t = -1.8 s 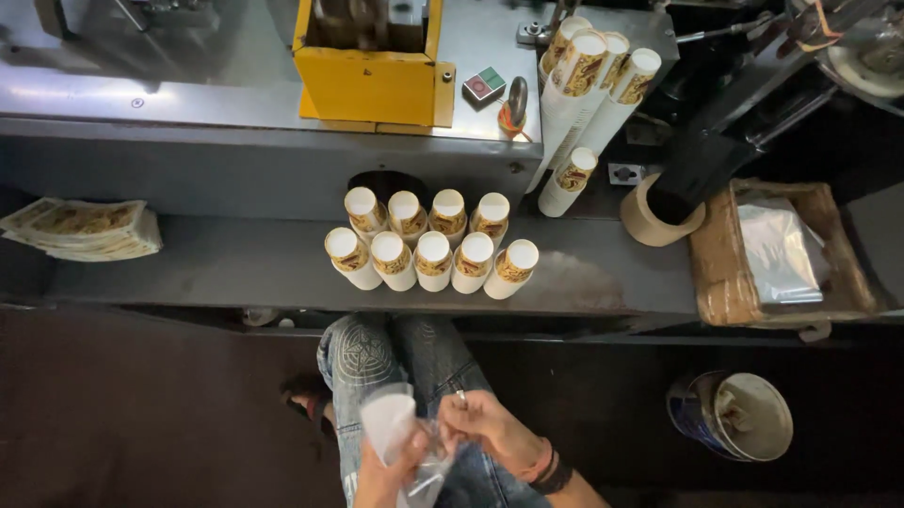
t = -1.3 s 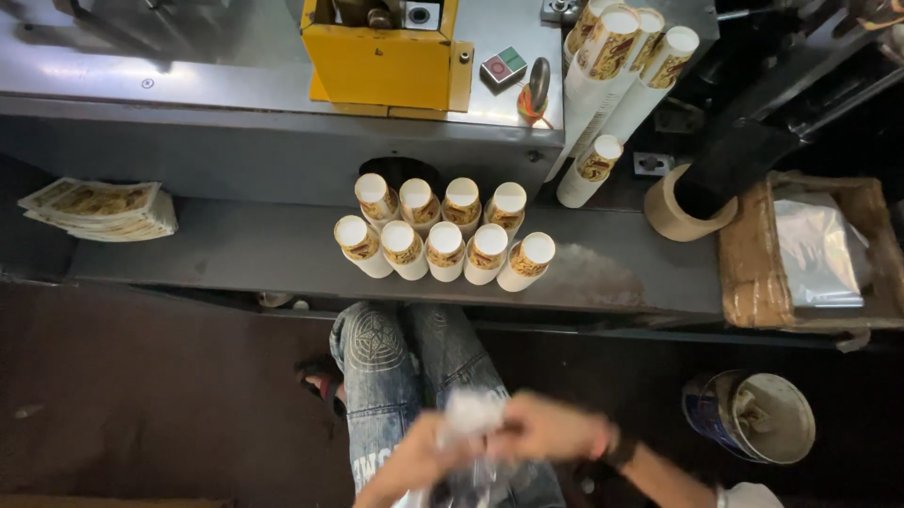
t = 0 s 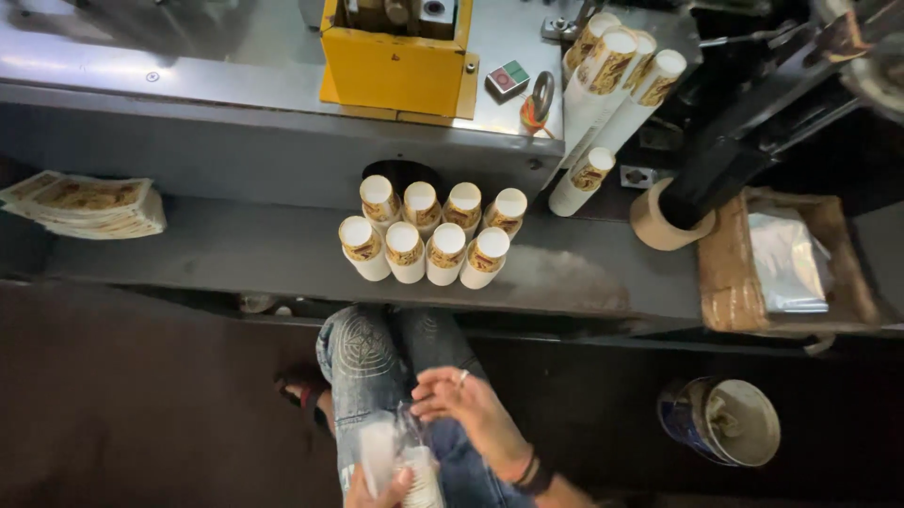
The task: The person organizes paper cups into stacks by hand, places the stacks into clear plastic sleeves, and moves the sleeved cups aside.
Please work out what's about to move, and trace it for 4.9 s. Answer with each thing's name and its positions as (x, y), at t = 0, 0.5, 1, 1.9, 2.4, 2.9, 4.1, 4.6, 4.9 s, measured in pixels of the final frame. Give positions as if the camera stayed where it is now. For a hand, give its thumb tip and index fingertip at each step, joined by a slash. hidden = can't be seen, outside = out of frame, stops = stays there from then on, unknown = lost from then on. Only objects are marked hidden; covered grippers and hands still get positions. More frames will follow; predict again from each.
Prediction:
bundle of clear plastic sleeves: (376, 454) (373, 451) (370, 447) (397, 432) (386, 441) (404, 371) (367, 455) outside (255, 500)
stack of printed paper cups: (484, 258) (484, 258) (484, 258) (484, 258) (484, 258) (484, 258) (393, 491) outside hidden
clear plastic sleeve: hidden hidden hidden (407, 452) (416, 467) (439, 443) (394, 476) outside hidden
right hand: (438, 393)/(420, 399) (413, 432)/(405, 411) (377, 469)/(377, 438) (422, 409)/(407, 398) (442, 423)/(443, 436) (485, 361)/(485, 363) (410, 418)/(406, 439) (396, 440)/(385, 416) (417, 411)/(405, 410)

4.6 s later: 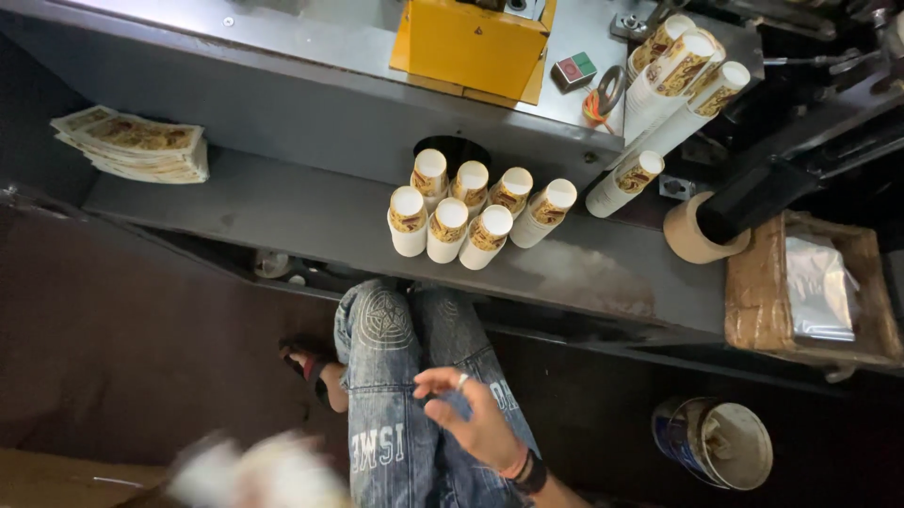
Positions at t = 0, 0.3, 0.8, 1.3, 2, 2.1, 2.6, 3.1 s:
bundle of clear plastic sleeves: (205, 477) (268, 457) (410, 411) (388, 409) (399, 403) (409, 412) (421, 489) (425, 296)
clear plastic sleeve: hidden hidden hidden (440, 406) (377, 432) (382, 441) (462, 464) (415, 222)
right hand: (426, 411)/(413, 387) (444, 387)/(429, 385) (424, 412)/(426, 404) (457, 382)/(454, 388) (460, 375)/(454, 386) (469, 382)/(463, 406) (475, 483)/(460, 478) (491, 229)/(487, 215)

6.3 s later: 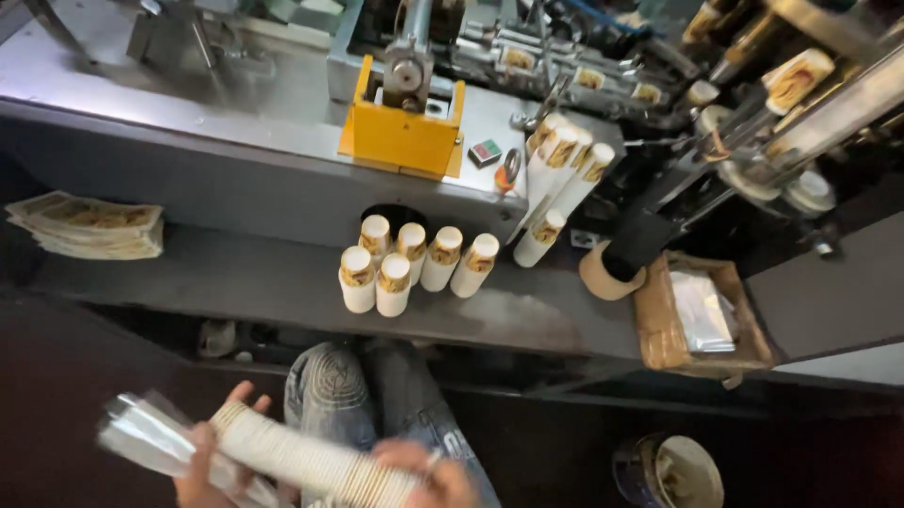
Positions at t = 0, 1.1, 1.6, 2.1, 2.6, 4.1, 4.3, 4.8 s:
bundle of clear plastic sleeves: (169, 449) (392, 429) stops
tall stack of printed paper cups: (322, 463) (479, 259) (458, 258) (460, 251) (512, 226) (493, 276) (552, 276) (580, 248)
left hand: (211, 430)/(242, 406) (406, 404)/(413, 408) (407, 403)/(412, 406) (406, 403)/(411, 407) stops
right hand: (432, 479)/(409, 451) (435, 306)/(461, 267) (424, 298)/(442, 274) (424, 293)/(439, 264) (446, 280)/(468, 235) (480, 294)/(500, 251) (518, 292)/(549, 260) (552, 257)/(580, 237)

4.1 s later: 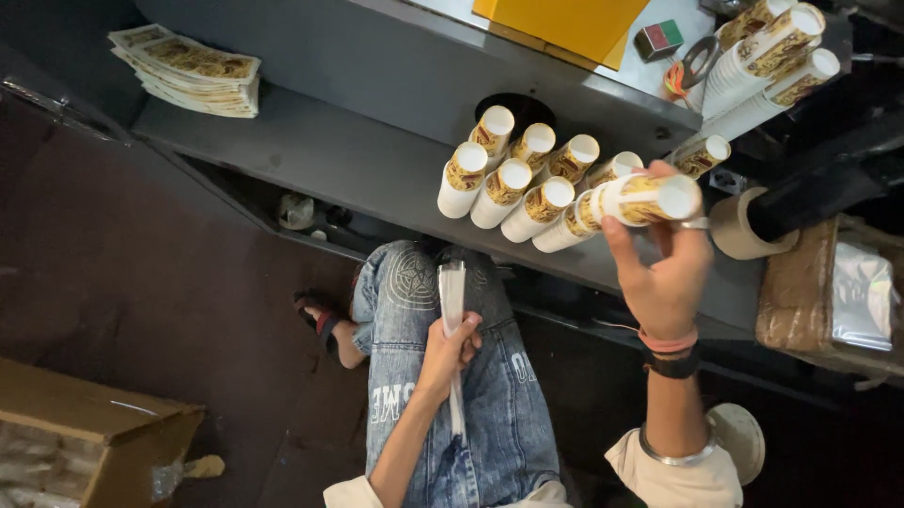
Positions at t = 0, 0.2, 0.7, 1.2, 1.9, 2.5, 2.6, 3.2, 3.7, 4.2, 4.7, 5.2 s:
tall stack of printed paper cups: (629, 203) (715, 219) (745, 185) (696, 213) (619, 233) (612, 240) (612, 240) (625, 234) (711, 230) (646, 260) (669, 259) (620, 239)
stack of printed paper cups: (695, 159) (695, 159) (695, 159) (649, 232) hidden hidden hidden hidden hidden hidden hidden hidden
right hand: (610, 223)/(655, 173) (663, 231)/(724, 198) (704, 191)/(754, 171) (642, 230)/(671, 212) (604, 242)/(643, 205) (642, 244)/(691, 205) (633, 247)/(673, 208) (611, 246)/(650, 212) (678, 246)/(709, 212) (614, 271)/(648, 258) (628, 268)/(664, 249) (574, 261)/(596, 248)

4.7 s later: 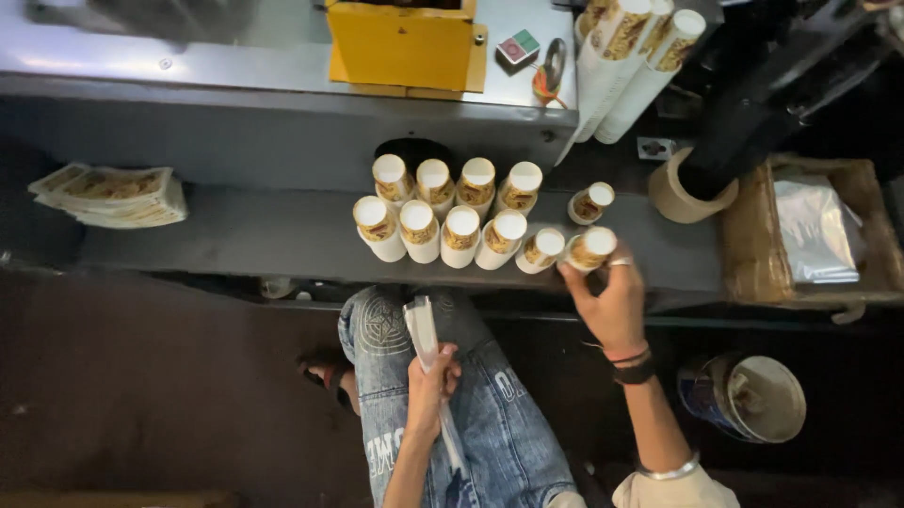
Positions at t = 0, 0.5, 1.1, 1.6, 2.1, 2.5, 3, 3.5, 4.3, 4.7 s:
bundle of clear plastic sleeves: (431, 374) (430, 373) (430, 388) (416, 404) (426, 410) (399, 393) (395, 405) (389, 415) (455, 375) (499, 328)
tall stack of printed paper cups: (589, 250) (541, 242) (538, 242) (538, 242) (538, 242) (538, 242) (538, 242) (538, 242) (538, 242) (542, 265)
clear plastic sleeve: hidden hidden hidden hidden hidden (446, 417) (436, 406) (432, 431) (506, 398) (554, 272)
left hand: (446, 350)/(453, 350) (446, 349)/(451, 351) (441, 412)/(428, 374) (441, 427)/(437, 395) (446, 413)/(447, 403) (425, 391)/(435, 388) (433, 400)/(439, 392) (422, 420)/(426, 407) (492, 372)/(496, 377) (514, 282)/(517, 280)
right hand: (560, 266)/(590, 237) (511, 272)/(531, 252) (446, 401)/(443, 398) (442, 410)/(440, 407) (456, 388)/(460, 395) (457, 381)/(433, 396) (456, 375)/(434, 362) (452, 380)/(441, 393) (536, 357)/(534, 360) (542, 249)/(539, 239)

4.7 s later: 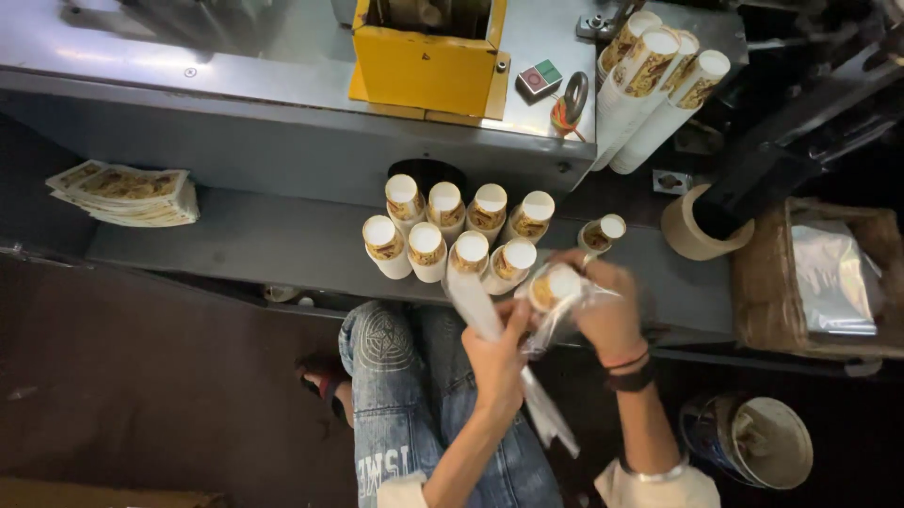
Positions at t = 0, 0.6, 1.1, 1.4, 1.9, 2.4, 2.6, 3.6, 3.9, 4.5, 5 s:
bundle of clear plastic sleeves: (501, 350) (408, 414) (399, 431) (405, 429) (413, 425) (390, 429) (400, 433) (401, 428) (391, 419) (390, 426) (434, 396)
tall stack of printed paper cups: (551, 291) (448, 481) (434, 476) hidden hidden hidden hidden hidden hidden hidden hidden
clear plastic sleeve: (562, 299) (446, 475) (434, 475) hidden hidden hidden hidden hidden hidden hidden hidden
clear plastic sleeve: hidden hidden hidden hidden hidden hidden hidden (444, 427) (438, 470) (445, 479) (483, 432)
left hand: (521, 305)/(523, 303) (446, 436)/(444, 434) (419, 472)/(427, 445) unknown
right hand: (553, 275)/(550, 264) (451, 482)/(458, 485) (410, 462)/(404, 447) (427, 410)/(418, 406) (406, 442)/(407, 441) (423, 428)/(432, 427) (437, 415)/(438, 417) (448, 404)/(443, 414) (440, 422)/(421, 421) (451, 418)/(454, 437) (517, 377)/(513, 384)

